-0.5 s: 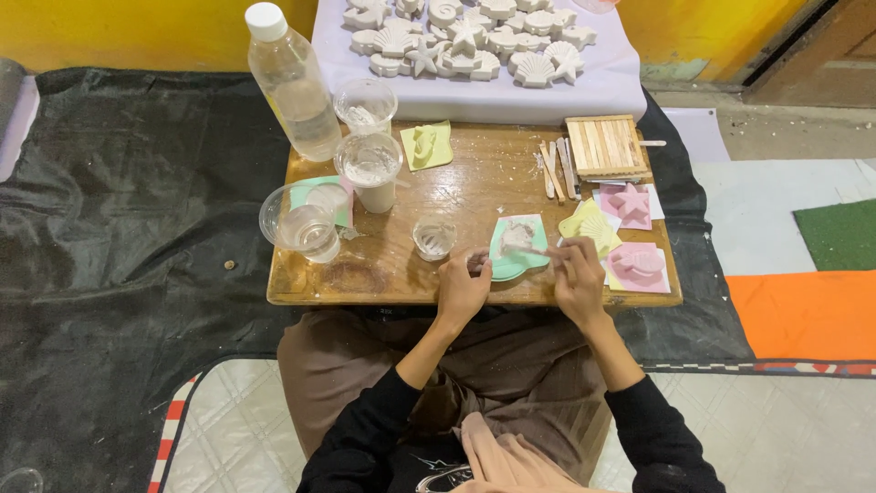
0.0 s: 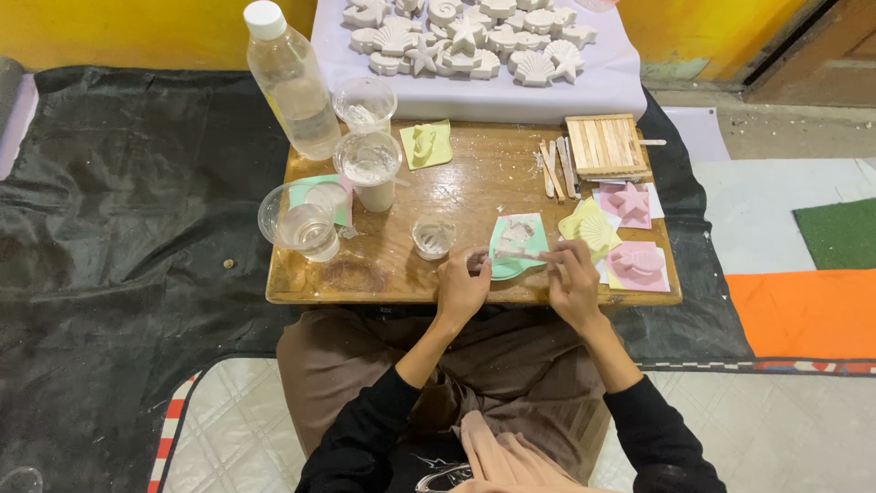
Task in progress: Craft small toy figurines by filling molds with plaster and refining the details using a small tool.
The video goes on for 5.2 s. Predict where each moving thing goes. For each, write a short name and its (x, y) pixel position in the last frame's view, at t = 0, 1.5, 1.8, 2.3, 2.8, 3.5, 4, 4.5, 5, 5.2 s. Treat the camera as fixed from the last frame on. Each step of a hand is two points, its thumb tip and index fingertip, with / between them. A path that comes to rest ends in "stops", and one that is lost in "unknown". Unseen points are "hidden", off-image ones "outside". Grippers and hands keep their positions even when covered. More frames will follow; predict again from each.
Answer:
wooden craft stick with plaster on its tip: (528, 255) (539, 234) (468, 228) (466, 237) (481, 226) (490, 233) (556, 227) (549, 236) (537, 245) (537, 251)
left hand: (489, 261)/(487, 251) (494, 271)/(489, 263) (456, 259)/(397, 229) (447, 241)/(405, 194) (451, 244)/(410, 199) (455, 241)/(409, 196) (486, 274)/(472, 257) (496, 267)/(492, 250) stops
right hand: (553, 258)/(542, 259) (559, 247)/(554, 236) (488, 242)/(483, 229) (492, 246)/(490, 251) (508, 234)/(505, 232) (521, 242)/(510, 239) (580, 241)/(574, 239) (573, 252)/(567, 257) (561, 259)/(558, 266) (552, 263)/(553, 267)

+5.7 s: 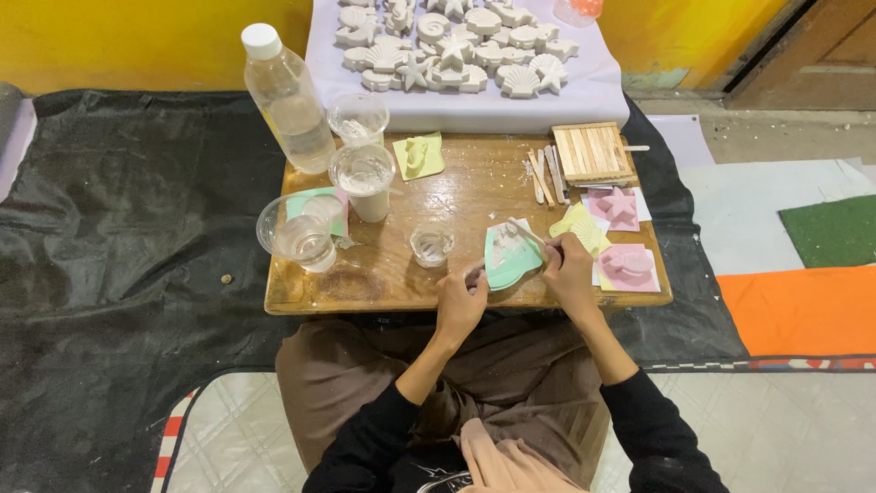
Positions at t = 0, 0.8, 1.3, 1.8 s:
wooden craft stick with plaster on its tip: (531, 236) (519, 246) (517, 253) (516, 261)
right hand: (549, 244)/(548, 245) (547, 258)/(541, 259) (541, 256)/(541, 268) (541, 266)/(541, 277)

